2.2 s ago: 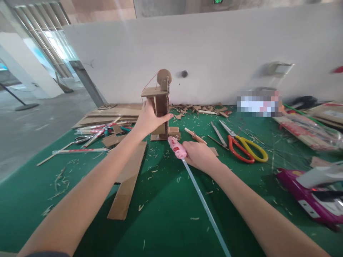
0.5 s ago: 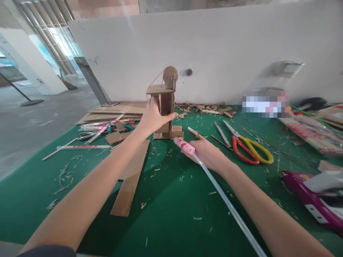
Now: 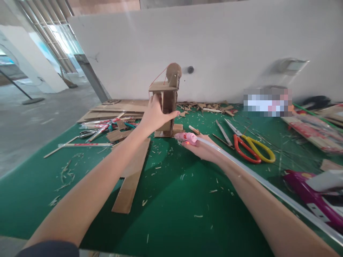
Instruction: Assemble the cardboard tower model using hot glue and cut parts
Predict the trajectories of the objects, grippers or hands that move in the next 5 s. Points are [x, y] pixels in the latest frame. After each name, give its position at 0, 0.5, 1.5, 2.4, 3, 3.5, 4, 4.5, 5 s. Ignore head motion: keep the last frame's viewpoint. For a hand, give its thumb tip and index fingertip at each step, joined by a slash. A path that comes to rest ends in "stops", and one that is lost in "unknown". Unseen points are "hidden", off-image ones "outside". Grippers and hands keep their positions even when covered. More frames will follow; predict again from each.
pink hot glue gun: [187, 138] [189, 139] [192, 140] [188, 137] [185, 138] [207, 130] [204, 115] [204, 115] [207, 117]

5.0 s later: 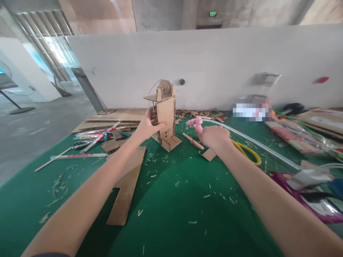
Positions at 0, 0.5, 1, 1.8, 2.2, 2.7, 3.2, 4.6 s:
small cardboard square: [209, 155] [209, 155] [209, 155] [209, 155] [209, 155] [205, 150] [192, 143] [176, 140]
left hand: [168, 124]/[161, 108] [168, 121]/[160, 110] [167, 120]/[161, 112] [167, 120]/[161, 112] [164, 119]/[159, 109] [162, 118]/[160, 108] [161, 117]/[160, 108] [163, 119]/[160, 108]
right hand: [199, 135]/[204, 137] [169, 146]/[169, 147] [170, 145]/[168, 147] [169, 145]/[167, 147] [170, 138]/[173, 142] [203, 159]/[203, 157] [196, 140]/[192, 134] [177, 142]/[178, 139]

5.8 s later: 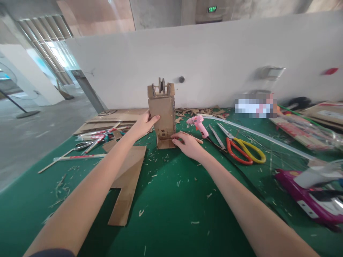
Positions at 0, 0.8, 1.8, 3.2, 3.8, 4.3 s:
pink hot glue gun: [198, 124] [198, 124] [198, 124] [207, 144] [201, 156] [199, 157]
small cardboard square: [175, 140] [175, 139] [175, 119] [170, 143] stops
left hand: [160, 115]/[160, 110] [158, 111]/[152, 99] [178, 123]/[177, 124] [172, 146]/[173, 141] stops
right hand: [174, 139]/[171, 138] [175, 139]/[172, 137] [191, 128]/[191, 126] [196, 148]/[195, 153] [191, 160]/[198, 169] [189, 161]/[198, 170]

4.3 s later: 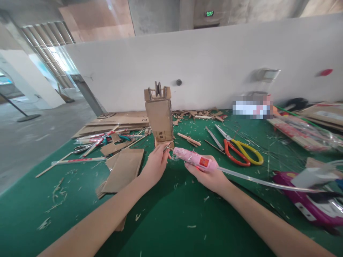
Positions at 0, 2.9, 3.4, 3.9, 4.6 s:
pink hot glue gun: [196, 160] hidden hidden [199, 142] [195, 155]
small cardboard square: [167, 148] [237, 199] [231, 195] [191, 153] [164, 147]
left hand: [167, 150]/[171, 144] [216, 183]/[224, 180] [212, 180]/[220, 179] [186, 159]/[195, 146] [165, 147]/[168, 151]

